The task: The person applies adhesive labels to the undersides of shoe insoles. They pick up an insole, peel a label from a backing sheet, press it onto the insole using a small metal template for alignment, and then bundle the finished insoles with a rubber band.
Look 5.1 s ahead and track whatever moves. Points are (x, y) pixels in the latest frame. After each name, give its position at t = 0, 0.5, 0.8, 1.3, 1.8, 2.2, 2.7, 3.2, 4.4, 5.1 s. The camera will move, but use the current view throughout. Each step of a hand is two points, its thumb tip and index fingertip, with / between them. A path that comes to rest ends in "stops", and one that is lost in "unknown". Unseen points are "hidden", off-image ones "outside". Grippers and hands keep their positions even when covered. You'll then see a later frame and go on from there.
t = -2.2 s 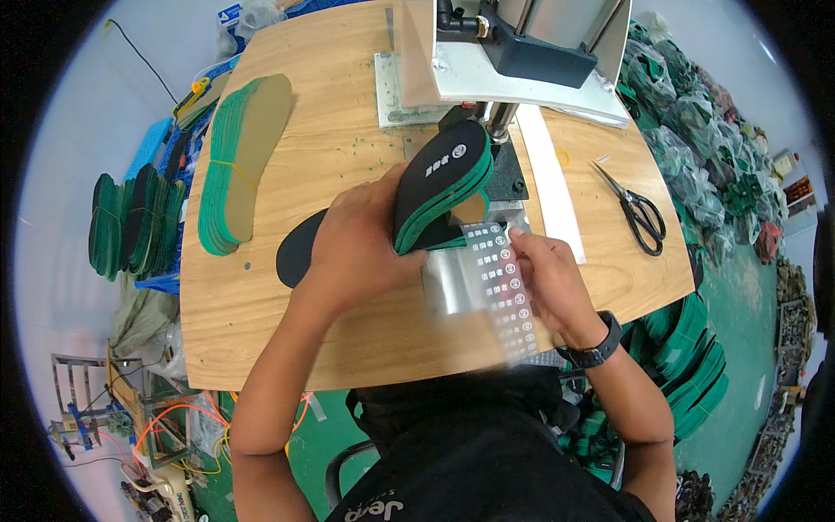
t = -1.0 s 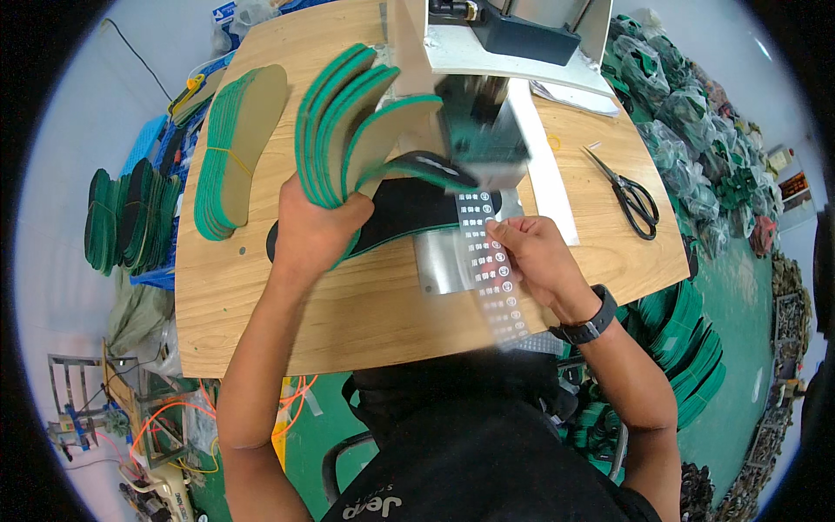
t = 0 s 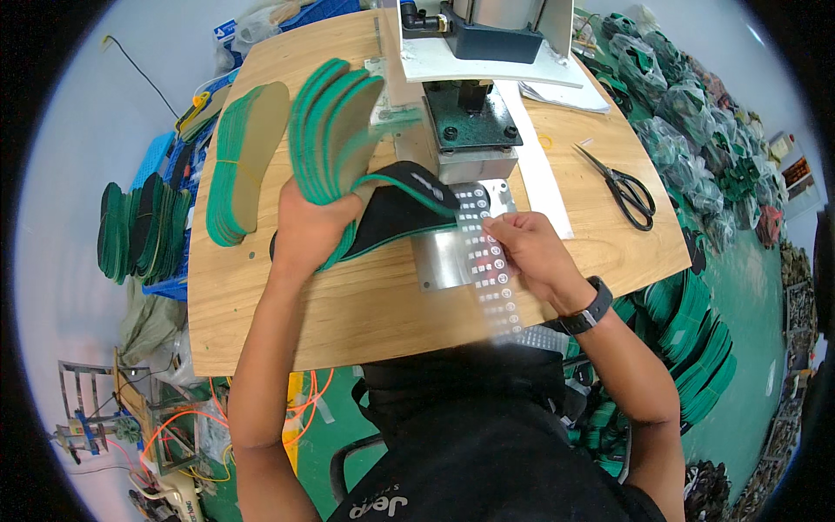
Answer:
stack of black and green insoles: (365, 202) (361, 206) (382, 206) (388, 206) (358, 208) (367, 204) (389, 206) (388, 203) (392, 202) (357, 210)
clear strip of white labels: (488, 265) (486, 263) (491, 271) (522, 271) (482, 265) (482, 271) (488, 270) (477, 257) (503, 268) (471, 265)
left hand: (355, 196)/(355, 174) (352, 201)/(349, 181) (391, 223)/(373, 164) (386, 224)/(378, 176) (343, 196)/(338, 185) (355, 197)/(343, 175) (393, 237)/(378, 156) (391, 229)/(370, 156) (395, 239)/(376, 163) (351, 197)/(340, 163)
right hand: (489, 222)/(482, 239) (484, 225)/(481, 246) (488, 222)/(487, 247) (529, 220)/(518, 232) (482, 226)/(480, 247) (482, 223)/(482, 252) (493, 221)/(490, 249) (485, 228)/(490, 251) (525, 213)/(511, 221) (476, 225)/(480, 250)

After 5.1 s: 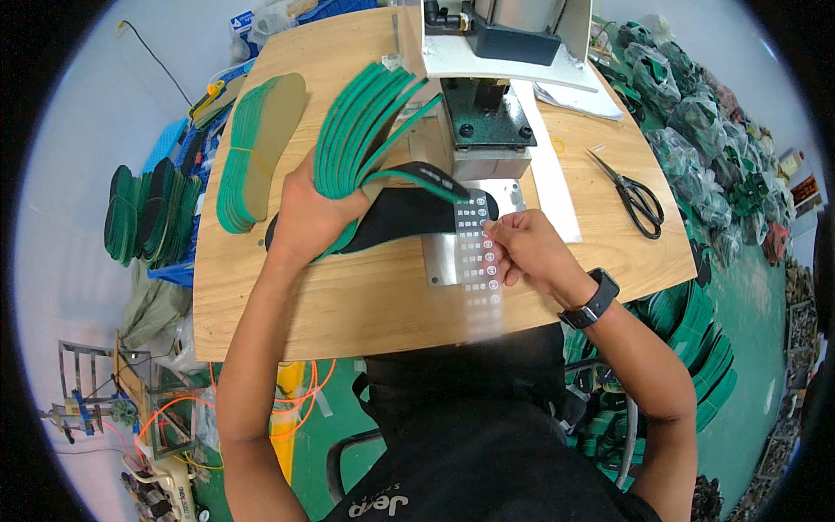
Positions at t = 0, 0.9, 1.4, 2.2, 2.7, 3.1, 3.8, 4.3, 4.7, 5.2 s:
stack of black and green insoles: (369, 202) (366, 203) (372, 199) (377, 195) (373, 201) (348, 223) (366, 336) (657, 161) (651, 182) (656, 181)
stack of black and green insoles: (257, 151) (257, 151) (257, 151) (257, 151) (257, 151) (257, 151) (257, 151) (264, 146) (238, 149) (351, 307)
clear strip of white labels: (479, 264) (481, 266) (482, 267) (478, 259) (534, 242) (525, 223) stops
yellow rubber band: (250, 151) (250, 151) (250, 151) (250, 151) (250, 151) (250, 151) (250, 151) (249, 163) (248, 173) (327, 306)
left hand: (364, 189)/(355, 155) (363, 181)/(351, 170) (369, 184)/(357, 155) (370, 186)/(359, 151) (363, 219)/(350, 162) (336, 263)/(311, 211) (235, 310)/(214, 235) (262, 123)/(228, 126) (225, 144)/(206, 143) (322, 342)/(354, 310)

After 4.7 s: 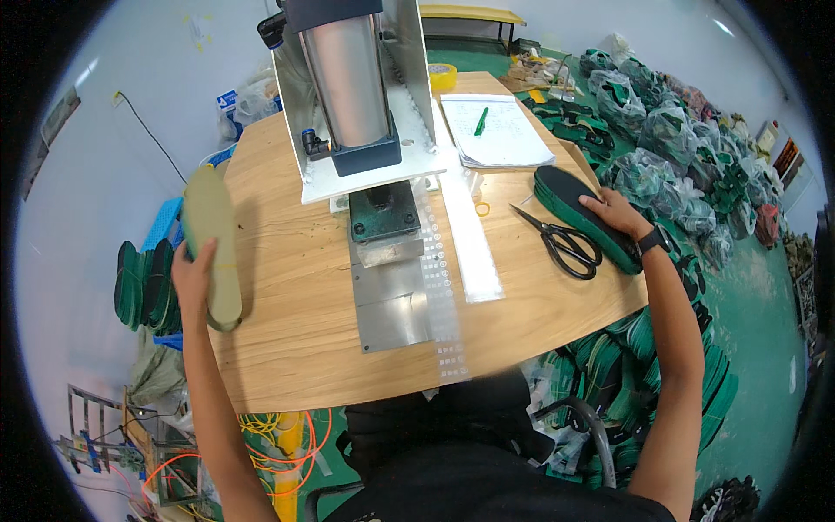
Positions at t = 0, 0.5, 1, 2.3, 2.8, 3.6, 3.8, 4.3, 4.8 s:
stack of black and green insoles: (213, 248) (292, 371) (324, 385) (328, 368) (331, 371) (326, 369) (330, 373) (333, 364) (336, 365)
yellow rubber band: (222, 268) (284, 373) (393, 488) (391, 316) (407, 317) (411, 328) (443, 323) (448, 317) (451, 319)
left hand: (202, 245)/(188, 241) (275, 397)/(301, 374) (284, 417)/(295, 386) (287, 403)/(250, 350) (285, 410)/(257, 362) (268, 384)/(246, 346) (267, 369)/(258, 338) (285, 411)/(258, 337) (288, 405)/(245, 328)
right hand: (585, 197)/(599, 188) (345, 446)/(323, 420) (422, 509)/(415, 508) (370, 379)/(365, 320) (372, 385)/(371, 331) (385, 379)/(382, 328) (391, 362)/(397, 335) (418, 381)/(405, 309) (424, 371)/(413, 316)

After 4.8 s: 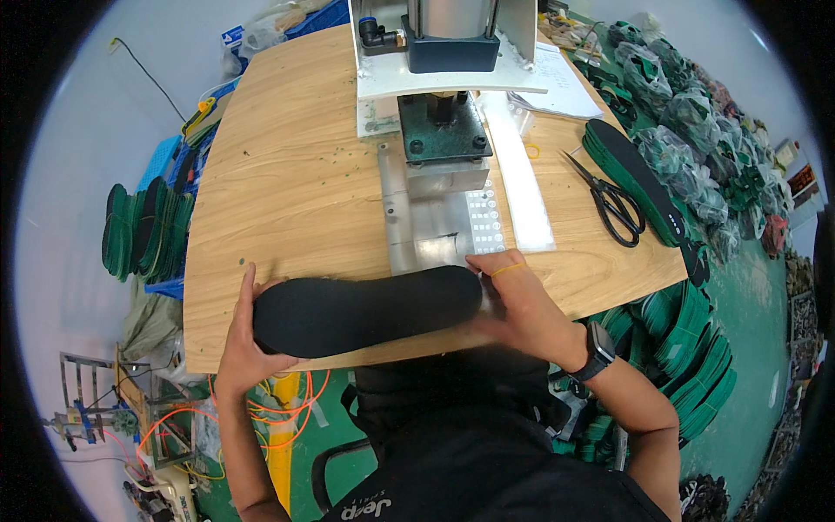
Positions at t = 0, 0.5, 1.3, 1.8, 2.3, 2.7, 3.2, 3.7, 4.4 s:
stack of black and green insoles: (368, 312) (357, 247) (368, 218) stops
clear strip of white labels: (485, 227) (485, 227) (485, 227) (494, 276) (514, 321) (519, 373) (489, 349) (505, 376) (506, 349)
black scissors: (609, 198) (609, 198) (609, 198) (609, 198) (609, 198) (609, 198) (600, 204) (568, 344) (558, 337)
yellow rubber band: (506, 268) (493, 209) (500, 192) (514, 195) (557, 334) (540, 474) hidden hidden hidden
left hand: (303, 358)/(255, 264) (298, 301)/(265, 218) (308, 263)/(273, 173) (259, 261)/(226, 206) (447, 319)/(446, 326) (515, 358)/(518, 354) (480, 363)/(488, 364) (502, 373)/(515, 366) (492, 382)/(496, 385)
right hand: (471, 325)/(471, 259) (456, 254)/(459, 210) (461, 232)/(473, 202) (488, 225)/(492, 212) (525, 346)/(532, 341) (518, 491)/(518, 473) (617, 229)/(620, 214) (530, 384)/(548, 353) (506, 377)/(532, 347)

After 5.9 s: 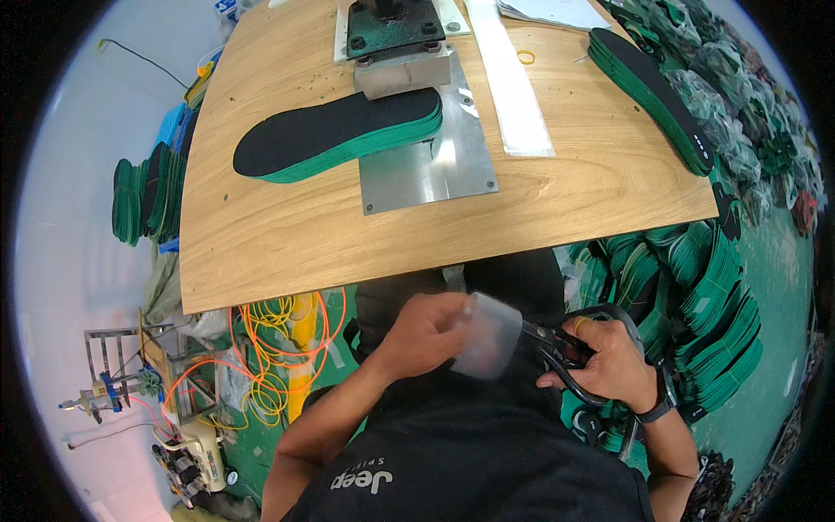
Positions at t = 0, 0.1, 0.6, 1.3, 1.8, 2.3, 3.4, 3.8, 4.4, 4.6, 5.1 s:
clear strip of white labels: (487, 337) (486, 341) (491, 351) (546, 323) (434, 303) (418, 184) (418, 176) (432, 165) (426, 171) stops
black scissors: (548, 342) (548, 343) (548, 359) (619, 141) (617, 132) stops
yellow rubber band: (581, 322) (581, 323) (573, 336) (532, 310) (483, 279) hidden hidden hidden hidden hidden hidden
left hand: (477, 329)/(488, 323) (476, 331)/(488, 325) (489, 338)/(494, 337) (562, 318)/(566, 309) (431, 283)/(453, 271) (340, 140)/(323, 89) (360, 153)/(344, 101) (334, 141)/(334, 117) (311, 133)/(329, 105) (313, 131)/(329, 105) (357, 153)/(340, 92)
right hand: (543, 387)/(568, 337) (543, 389)/(568, 340) (541, 403)/(573, 362) (632, 170)/(646, 152) (437, 328)/(442, 304) (416, 157)/(412, 176) (425, 123)/(418, 145) (451, 145)/(442, 164) (424, 129)/(424, 147) (423, 133)/(424, 151) (433, 124)/(424, 144)

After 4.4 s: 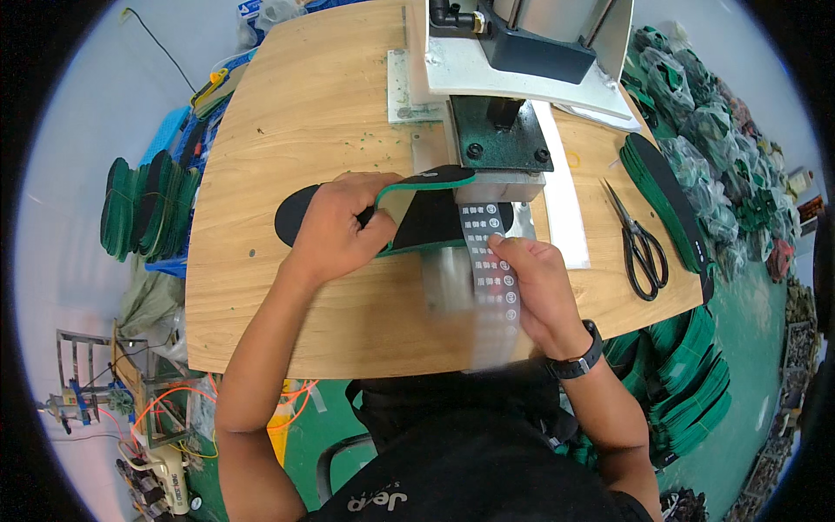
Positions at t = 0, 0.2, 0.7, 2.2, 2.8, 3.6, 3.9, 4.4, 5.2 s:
left hand: (379, 216)/(399, 187) (385, 217)/(401, 189) (424, 247)/(413, 175) (425, 248)/(412, 187) (366, 202)/(368, 204) (370, 200)/(365, 207) (388, 216)/(387, 196) (415, 246)/(416, 177) (370, 208)/(374, 201)

